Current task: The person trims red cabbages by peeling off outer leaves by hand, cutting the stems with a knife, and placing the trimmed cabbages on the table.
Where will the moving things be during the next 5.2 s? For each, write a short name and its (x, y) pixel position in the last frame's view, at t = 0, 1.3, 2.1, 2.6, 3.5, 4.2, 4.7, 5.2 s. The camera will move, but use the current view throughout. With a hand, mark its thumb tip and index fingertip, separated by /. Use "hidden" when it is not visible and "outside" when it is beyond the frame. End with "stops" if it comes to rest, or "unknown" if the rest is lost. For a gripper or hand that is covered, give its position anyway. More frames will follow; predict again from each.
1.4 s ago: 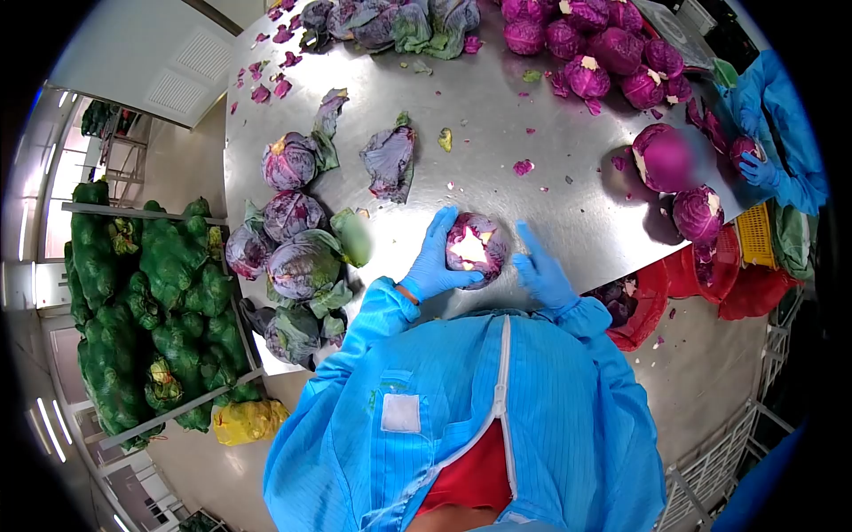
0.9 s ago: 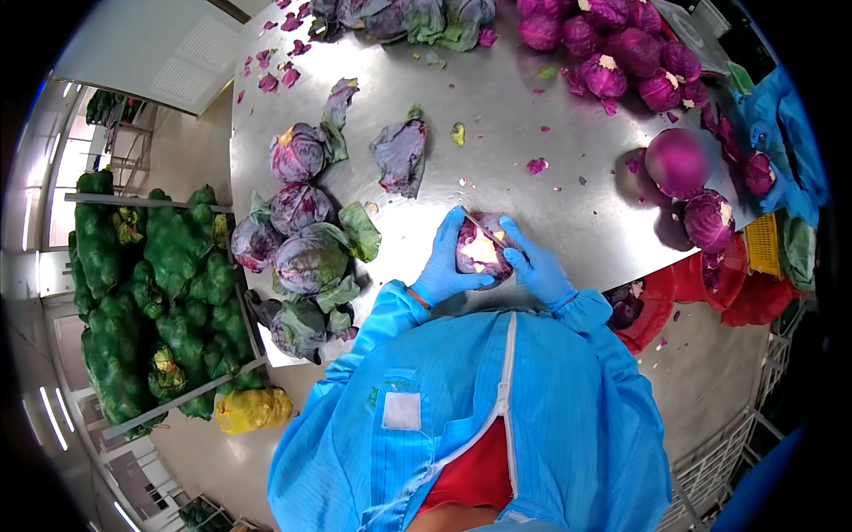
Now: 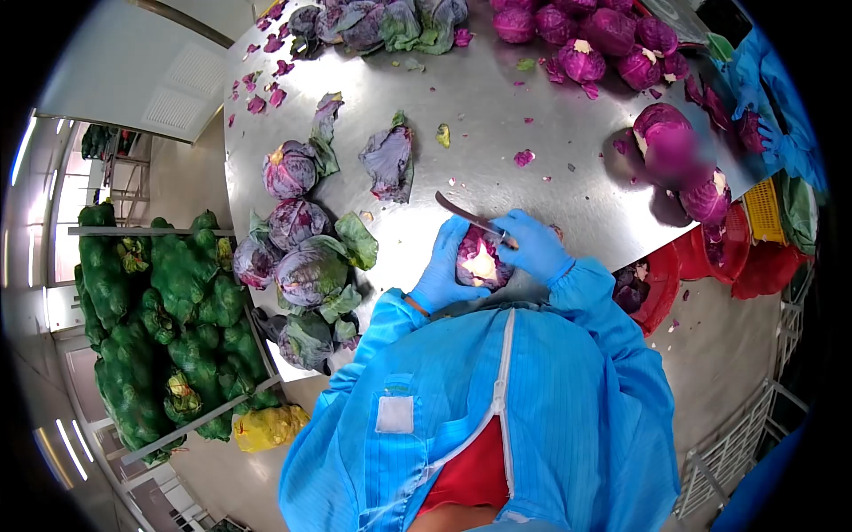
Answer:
red cabbage: (485, 257) (501, 259) (506, 237) (488, 240) (481, 239) (487, 246) (475, 249) (460, 252)
curved knife: (477, 221) (580, 198) (547, 221) (560, 215) hidden (546, 210) (568, 221) (536, 216)
purple cabbage leaf: hidden (553, 222) (544, 226) (538, 228) (614, 249) stops
purple cabbage leaf: hidden hidden hidden hidden hidden hidden (527, 252) (495, 256)
left hand: (488, 293)/(467, 220) (480, 298)/(470, 230) (517, 273)/(510, 205) (495, 263)/(476, 205) (486, 262)/(462, 204) (468, 274)/(442, 220) (484, 275)/(466, 210) (473, 264)/(434, 215)
right hand: (497, 251)/(493, 224) (568, 216)/(578, 208) (533, 228)/(538, 211) (553, 246)/(557, 236) (551, 257)/(554, 227) (543, 241)/(551, 234) (561, 245)/(566, 243) (516, 225)/(523, 206)

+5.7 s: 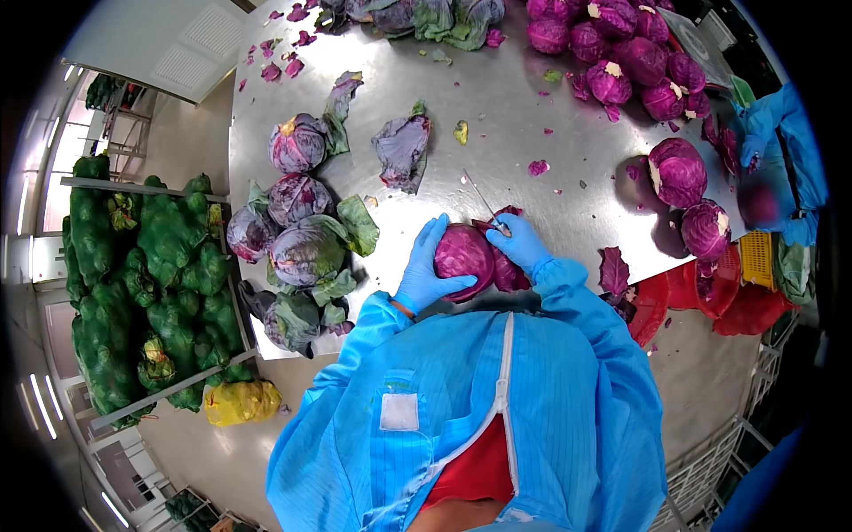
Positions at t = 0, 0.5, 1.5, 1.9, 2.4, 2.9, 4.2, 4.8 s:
red cabbage: (463, 261) (497, 246) (495, 252) (468, 247) (470, 239) (465, 232) (497, 245) (479, 239)
curved knife: (487, 206) (531, 221) (521, 206) (589, 225) (529, 234) (479, 212) hidden (514, 236)
purple cabbage leaf: (509, 271) (537, 261) (610, 272) hidden hidden hidden hidden hidden
left hand: (471, 286)/(443, 219) (517, 270)/(489, 195) (506, 287)/(480, 219) (471, 268)/(439, 208) (477, 251)/(443, 196) (471, 239)/(438, 191) (468, 210)/(497, 225) (488, 269)/(457, 202)
right hand: (487, 234)/(494, 233) (526, 230)/(532, 224) (517, 236)/(526, 229) (568, 249)/(583, 234) (516, 233)/(520, 235) (487, 256)/(489, 211) (584, 264)/(599, 242) (493, 249)/(503, 221)

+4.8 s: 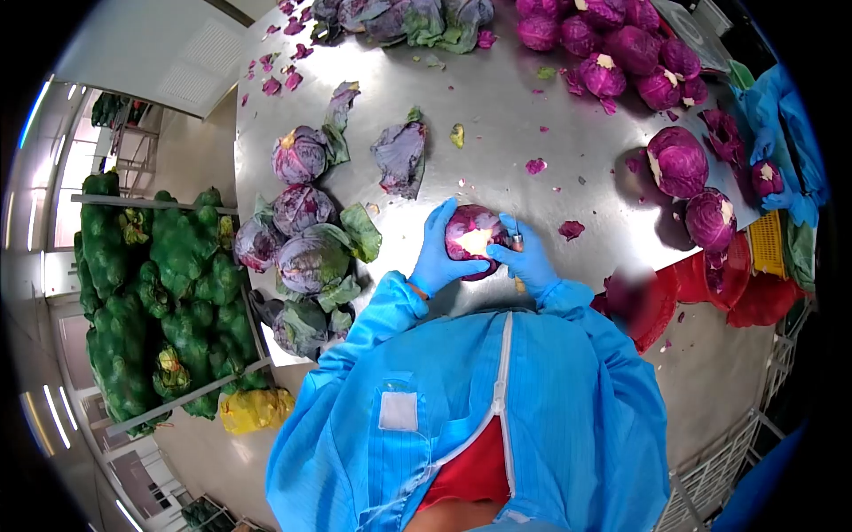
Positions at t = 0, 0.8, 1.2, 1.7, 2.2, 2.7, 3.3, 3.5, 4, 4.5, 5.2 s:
red cabbage: (475, 241) (492, 247) (489, 247) (492, 257) (486, 256) (476, 254) (487, 261) (488, 259) (462, 256) (480, 249) (479, 251)
curved knife: (510, 235) (493, 234) (489, 233) (484, 228) (479, 223) (649, 257) (500, 217) (497, 218) (594, 243) (527, 232) (485, 226)
left hand: (485, 270)/(452, 204) (507, 281)/(471, 210) (503, 278)/(473, 212) (500, 292)/(468, 221) (499, 290)/(467, 218) (482, 290)/(447, 224) (492, 300)/(467, 229) (493, 298)/(467, 227) (468, 289)/(431, 227) (488, 277)/(452, 216) (482, 283)/(466, 214)
right hand: (489, 249)/(499, 221) (510, 258)/(517, 223) (503, 255)/(513, 219) (543, 225)/(545, 209) (493, 252)/(498, 223) (636, 273)/(648, 262) (506, 254)/(510, 239) (507, 249)/(516, 244) (587, 265)/(588, 264) (532, 270)/(530, 232) (504, 269)/(503, 238)

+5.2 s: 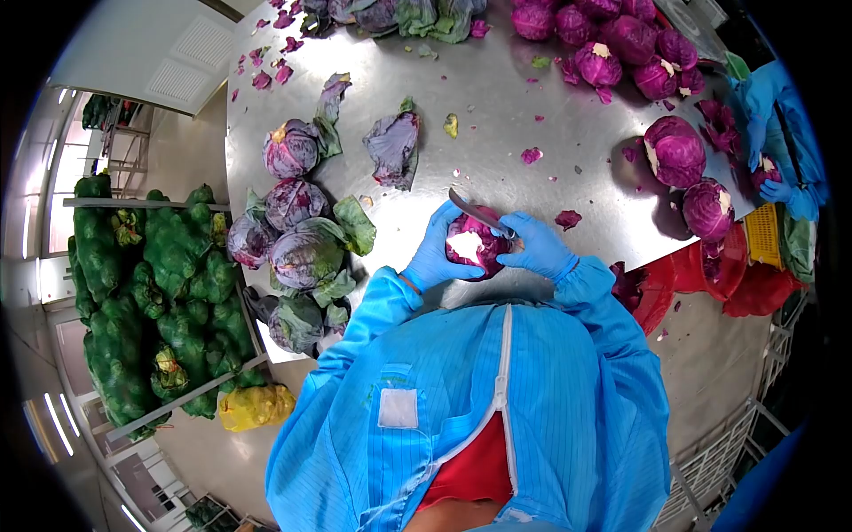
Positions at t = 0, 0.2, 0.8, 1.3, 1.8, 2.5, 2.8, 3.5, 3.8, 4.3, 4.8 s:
red cabbage: (475, 242) (474, 241) (475, 243) (476, 243) (478, 242) (478, 236) (476, 235) (476, 246) (494, 250) (490, 240) (496, 244)
curved knife: (482, 217) (479, 226) (488, 213) (486, 213) (492, 221) (647, 248) (523, 235) (518, 225) (516, 220) (512, 212) (493, 235)
left hand: (480, 275)/(462, 205) (478, 272)/(460, 203) (478, 271)/(460, 201) (481, 274)/(468, 204) (483, 268)/(460, 202) (481, 254)/(450, 198) (481, 249)/(442, 201) (472, 279)/(463, 206) (487, 284)/(493, 204) (500, 275)/(462, 201) (509, 282)/(478, 207)
right hand: (501, 260)/(500, 229) (502, 262)/(500, 232) (498, 259)/(504, 233) (500, 260)/(500, 230) (505, 257)/(513, 244) (622, 280)/(638, 263) (505, 264)/(517, 230) (612, 258)/(617, 240) (587, 240)/(600, 213) (505, 249)/(512, 216) (512, 259)/(520, 223)

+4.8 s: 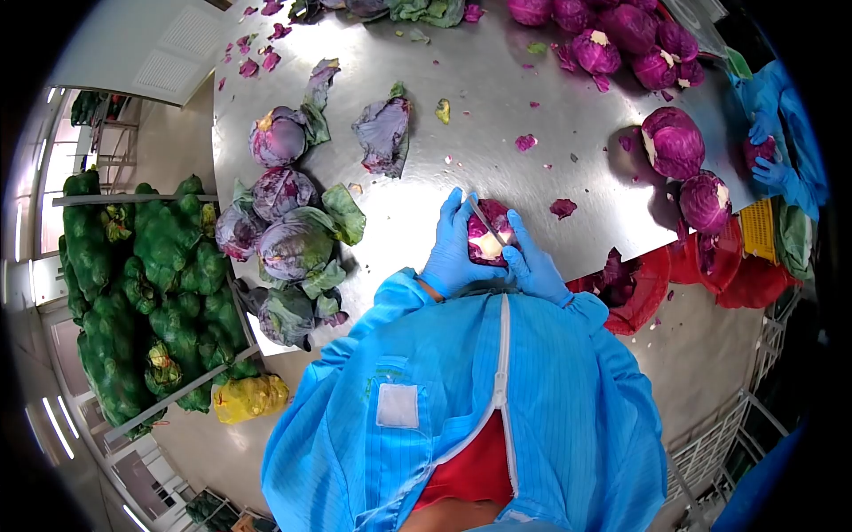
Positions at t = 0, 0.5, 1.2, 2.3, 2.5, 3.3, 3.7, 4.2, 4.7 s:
red cabbage: (490, 234) (487, 233) (481, 236) (485, 240) (488, 239) (469, 245) (474, 249) (465, 247) (481, 247)
curved knife: (487, 225) (487, 223) (526, 202) (504, 193) (497, 198) (551, 225) (522, 223) (660, 231) (523, 231)
left hand: (503, 273)/(471, 196) (501, 268)/(463, 197) (491, 271)/(457, 203) (493, 280)/(464, 202) (497, 280)/(466, 202) (472, 286)/(437, 208) (475, 292)/(445, 213) (469, 288)/(432, 212) (488, 289)/(464, 206)
right hand: (507, 249)/(514, 212) (501, 247)/(510, 214) (519, 235)/(530, 198) (509, 239)/(516, 220) (509, 236)/(519, 223) (532, 226)/(537, 217) (509, 229)/(517, 218) (636, 258)/(659, 245) (507, 246)/(510, 227)

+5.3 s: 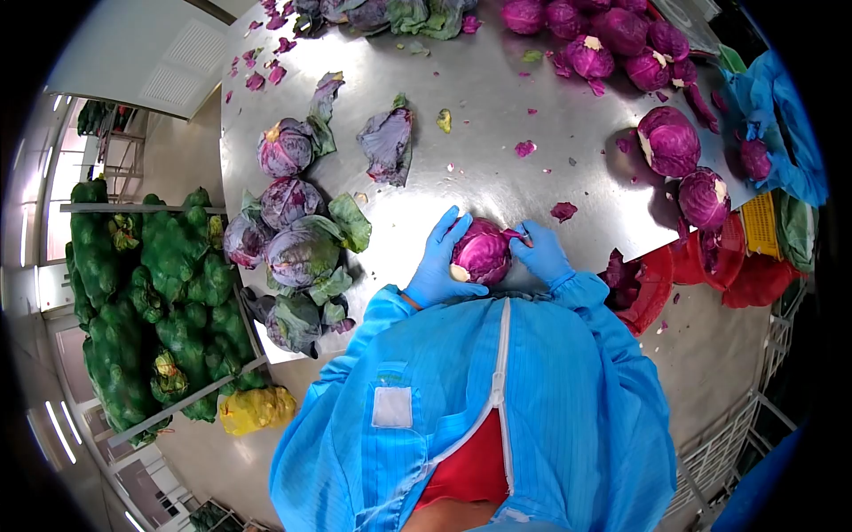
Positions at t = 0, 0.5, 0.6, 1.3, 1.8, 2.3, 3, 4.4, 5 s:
red cabbage: (481, 251) (470, 251) (472, 252) (469, 258) (455, 246) (459, 245) (461, 233) (469, 255) (475, 239)
curved knife: (520, 233) (658, 236) (644, 235) (511, 232) (543, 234) (475, 219) (534, 231) (509, 217) (502, 227)
left hand: (486, 294)/(469, 218) (476, 288)/(458, 215) (477, 290)/(460, 216) (470, 299)/(456, 225) (457, 279)/(431, 212) (460, 270)/(444, 206) (461, 242)/(435, 200) (461, 275)/(438, 220) (482, 271)/(445, 203)
right hand: (513, 242)/(520, 237) (642, 262)/(656, 250) (606, 250)/(618, 238) (503, 242)/(510, 238) (530, 244)/(534, 212) (483, 265)/(488, 242) (513, 246)/(519, 233) (500, 252)/(502, 236) (501, 262)/(509, 239)

